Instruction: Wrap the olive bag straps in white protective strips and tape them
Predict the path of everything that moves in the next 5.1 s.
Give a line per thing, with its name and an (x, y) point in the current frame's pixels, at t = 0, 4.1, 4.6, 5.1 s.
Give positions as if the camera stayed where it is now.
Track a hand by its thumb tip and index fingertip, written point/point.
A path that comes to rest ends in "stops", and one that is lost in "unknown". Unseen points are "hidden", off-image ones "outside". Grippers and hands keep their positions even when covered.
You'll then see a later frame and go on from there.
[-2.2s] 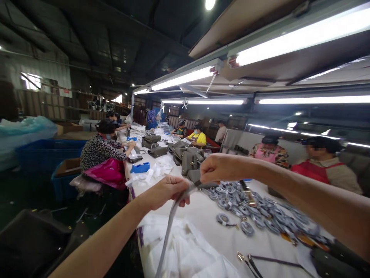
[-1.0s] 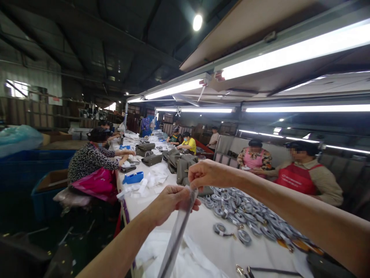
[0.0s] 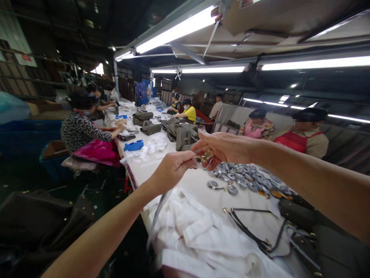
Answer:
olive strap in white protective sleeve: (165, 198) hidden (203, 186) (184, 222)

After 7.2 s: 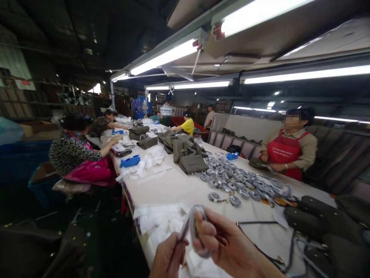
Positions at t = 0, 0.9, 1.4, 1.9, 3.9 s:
olive strap in white protective sleeve: (197, 229) (191, 256) (200, 270) (208, 240) outside
left hand: (186, 245)/(190, 255) (189, 272)/outside (182, 276)/(192, 242) (199, 244)/(202, 256) unknown
right hand: (207, 212)/(197, 226) outside/(194, 277) (201, 257)/outside (220, 221)/(211, 242) outside

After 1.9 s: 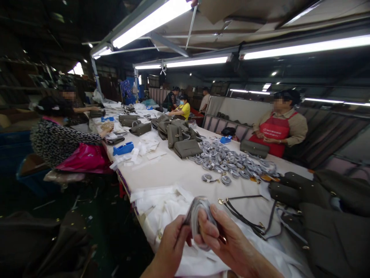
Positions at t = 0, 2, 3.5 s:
olive strap in white protective sleeve: (199, 221) outside outside
right hand: (212, 204)/(203, 224) outside outside

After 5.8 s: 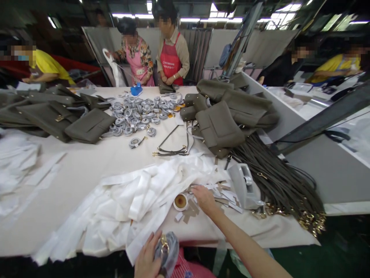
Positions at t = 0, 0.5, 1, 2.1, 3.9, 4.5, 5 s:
olive strap in white protective sleeve: (168, 252) hidden hidden (178, 229) (200, 249) (206, 261) (197, 252)
brown and white paper band: hidden hidden (199, 198) (201, 230) hidden hidden hidden
right hand: (195, 194)/(192, 193) (191, 191)/(192, 189) (207, 201)/(207, 207) (205, 241)/(204, 258) (203, 251)/(193, 258) (201, 260)/(201, 276) (189, 253)/(193, 271)

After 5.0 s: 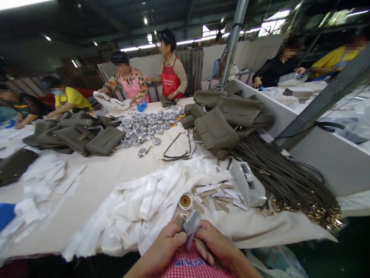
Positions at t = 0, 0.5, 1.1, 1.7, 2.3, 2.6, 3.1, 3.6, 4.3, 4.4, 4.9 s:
olive strap in white protective sleeve: (191, 228) (187, 229) (183, 232) (187, 249) (184, 246) (187, 243) (186, 244) (187, 247) (182, 243) (182, 243) (187, 237)
brown and white paper band: hidden hidden (197, 256) (188, 251) (192, 274) (199, 277) (184, 235) (185, 238) (179, 232) (178, 233) hidden
right hand: (185, 230)/(190, 246) (183, 230)/(183, 241) (186, 237)/(187, 253) (193, 259)/(184, 249) (204, 249)/(189, 240) (194, 258)/(185, 257) (191, 247)/(187, 250) (194, 238)/(189, 248) (190, 231)/(183, 238) (189, 232)/(183, 236) (191, 241)/(196, 254)

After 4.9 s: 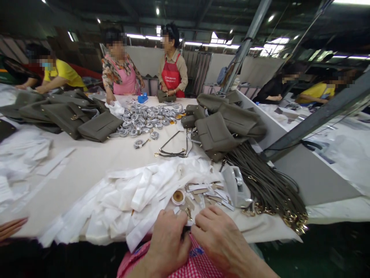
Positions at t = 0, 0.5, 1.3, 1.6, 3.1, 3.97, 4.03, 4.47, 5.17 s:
olive strap in white protective sleeve: (188, 225) (182, 230) (189, 231) (190, 238) (183, 241) hidden hidden hidden (202, 189)
brown and white paper band: hidden hidden (187, 225) (188, 235) (188, 244) hidden hidden hidden (202, 192)
left hand: (185, 234)/(186, 234) (182, 234)/(180, 235) (188, 241)/(188, 235) (191, 246)/(186, 238) (193, 255)/(186, 242) unknown
right hand: (192, 230)/(198, 241) (205, 208)/(200, 211) (191, 237)/(189, 229) (191, 243)/(189, 237) (192, 250)/(194, 257) (235, 188)/(231, 188) (245, 184)/(243, 187) (243, 181)/(245, 183) (240, 195)/(244, 206)

